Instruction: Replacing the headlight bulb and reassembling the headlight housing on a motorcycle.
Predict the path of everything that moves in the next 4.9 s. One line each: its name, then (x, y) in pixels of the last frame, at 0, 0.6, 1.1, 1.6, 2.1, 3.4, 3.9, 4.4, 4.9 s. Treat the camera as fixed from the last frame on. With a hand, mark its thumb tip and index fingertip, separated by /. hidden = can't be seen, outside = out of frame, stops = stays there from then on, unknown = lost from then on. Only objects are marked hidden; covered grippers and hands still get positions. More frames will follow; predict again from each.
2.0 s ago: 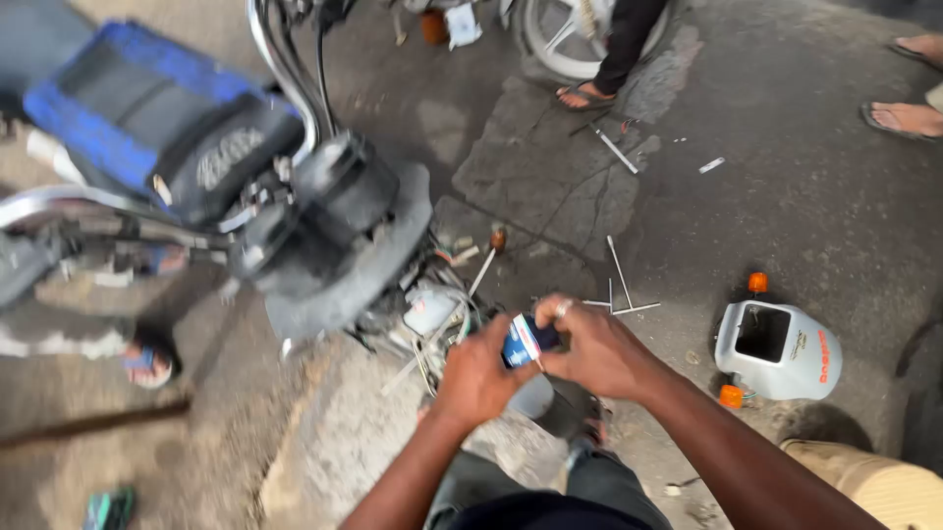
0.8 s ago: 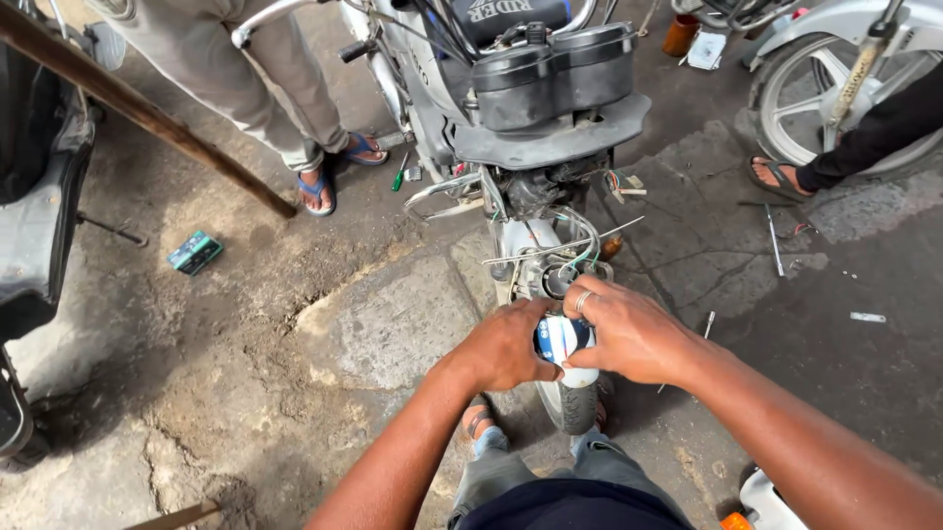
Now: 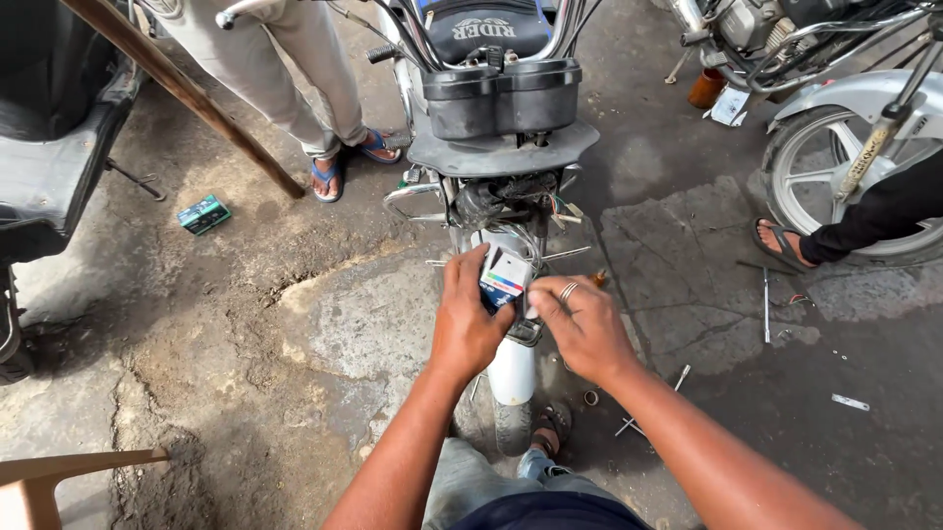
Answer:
small blue and white bulb box: (504, 280) (495, 291) (513, 308) (521, 277) (314, 307) (213, 289) stops
headlight bulb: hidden hidden hidden hidden (561, 291) (616, 361) (549, 251) (489, 216) (505, 223)
headlight reflector housing: (519, 324) (519, 324) (519, 324) (519, 324) (519, 324) (536, 334) (530, 323) (523, 297) (521, 275)
left hand: (510, 309)/(483, 245) (488, 318)/(467, 248) (495, 320)/(478, 231) (515, 248)/(490, 189) (304, 293)/(261, 273) (494, 335)/(492, 303) (487, 336)/(465, 300) (470, 304)/(466, 267) (479, 283)/(473, 246)
right hand: (530, 305)/(529, 291) (507, 294)/(507, 299) (528, 297)/(509, 291) (540, 292)/(524, 275) (584, 291)/(575, 282) (638, 354)/(629, 351) (576, 240)/(567, 238) (513, 207)/(507, 204) (519, 216)/(512, 214)

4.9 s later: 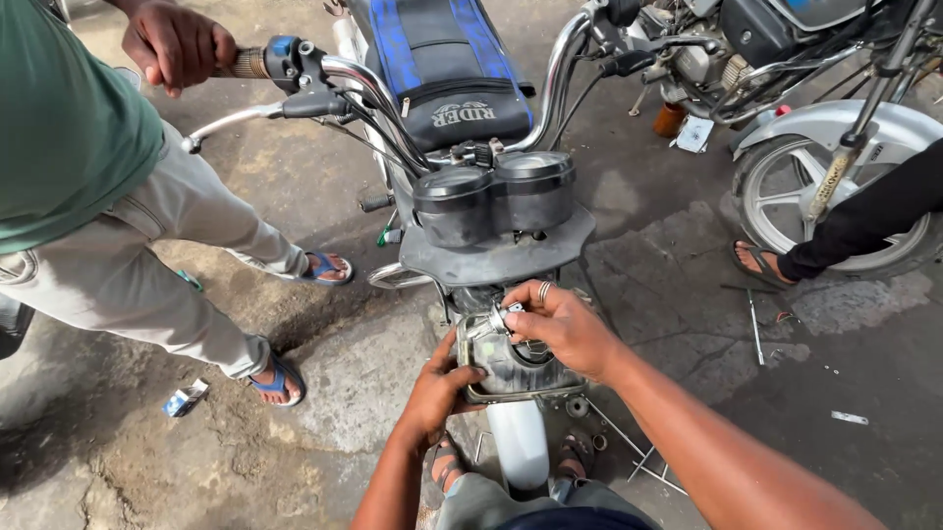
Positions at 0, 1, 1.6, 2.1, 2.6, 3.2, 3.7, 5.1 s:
headlight bulb: (500, 319) (548, 341) (546, 359) (547, 363) (543, 368) (531, 351) stops
left hand: (479, 379)/(466, 333) (487, 383)/(462, 336) (492, 385)/(469, 334) (491, 388)/(472, 336) (487, 388)/(472, 337) (482, 387)/(461, 340) (487, 396)/(461, 348) (491, 386)/(468, 345)
right hand: (516, 320)/(506, 312) (554, 348)/(556, 324) (563, 369)/(543, 358) (568, 370)/(540, 363) (567, 375)/(540, 376) (560, 353)/(553, 322) (580, 386)/(578, 368) (541, 375)/(526, 350)

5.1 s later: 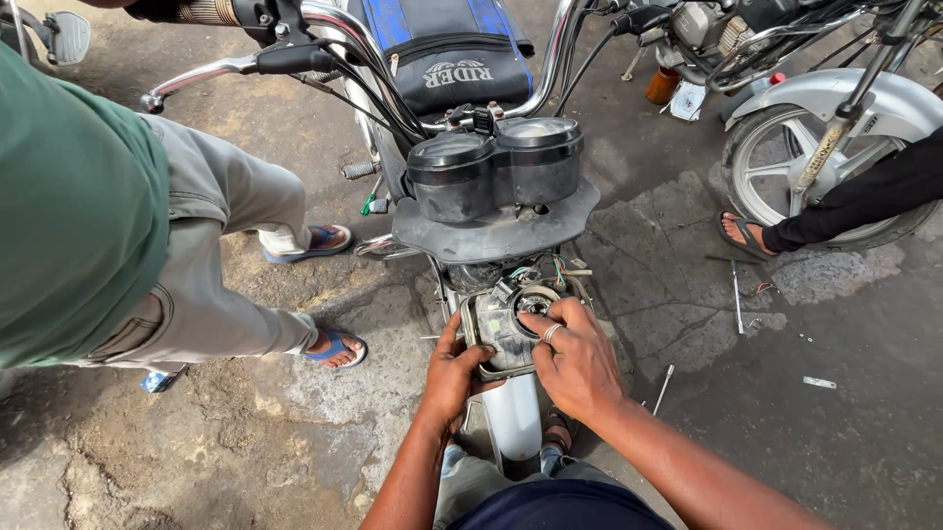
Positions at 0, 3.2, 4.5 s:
headlight reflector housing: (516, 330) (507, 358) (492, 353)
round rubber dust cover: hidden (794, 261) (379, 323)
left hand: (488, 353)/(462, 311) (450, 367)/(438, 350) (461, 356)/(442, 343)
right hand: (542, 341)/(526, 316) (677, 306)/(629, 292) (487, 370)/(497, 302)

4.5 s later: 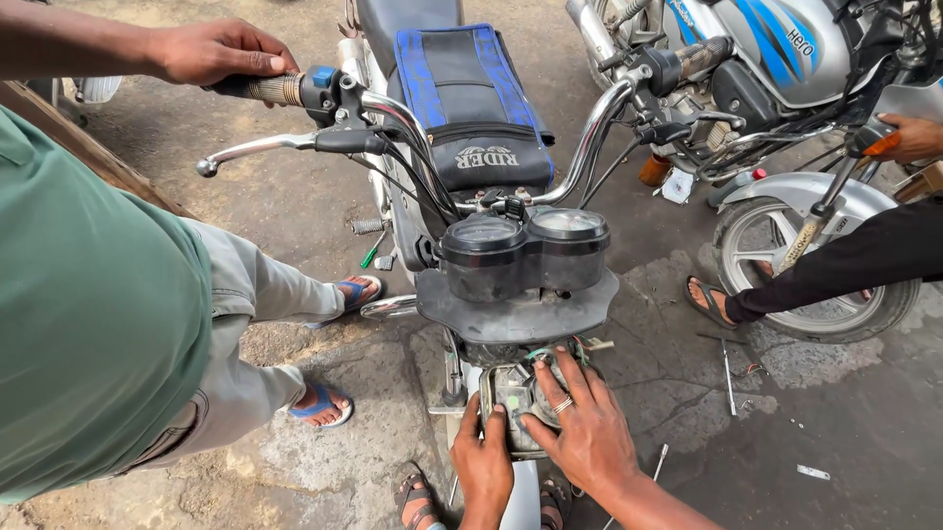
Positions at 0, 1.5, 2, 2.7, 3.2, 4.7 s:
headlight reflector housing: (528, 408) (537, 438) (535, 475) (536, 470) (535, 463) (521, 449)
round rubber dust cover: (554, 395) (592, 454) stops
wired bulb connector: hidden (531, 382) (545, 391) (536, 415) (534, 406) (518, 380)
left hand: (497, 409)/(475, 395) (484, 441)/(464, 419) (486, 472)/(465, 453) (476, 452)/(465, 451) (480, 447)/(472, 456) (461, 432)/(463, 443)
right hand: (527, 423)/(538, 363) (536, 392)/(539, 377) (546, 400)/(543, 386) (537, 419)/(536, 405) (535, 409)/(536, 388) (579, 434)/(575, 410)

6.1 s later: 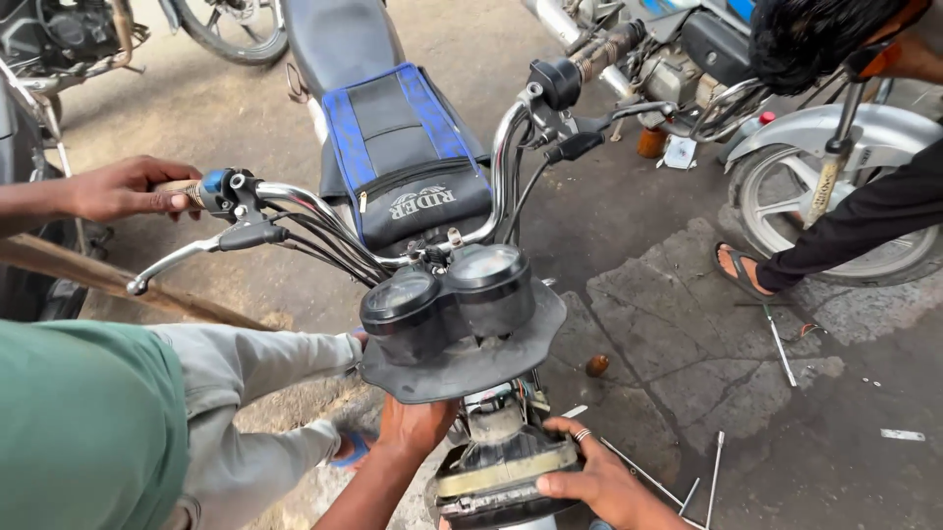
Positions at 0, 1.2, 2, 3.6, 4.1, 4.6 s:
headlight reflector housing: (505, 474) (503, 435) (493, 436) (476, 415) (491, 419) (484, 424)
left hand: (453, 384)/(457, 360) (472, 451)/(444, 441) (457, 423)/(436, 417) unknown
right hand: (552, 473)/(547, 423) (538, 415)/(565, 391) (532, 390)/(531, 361) (529, 402)/(535, 395) (534, 410)/(541, 400) (521, 398)/(526, 379)

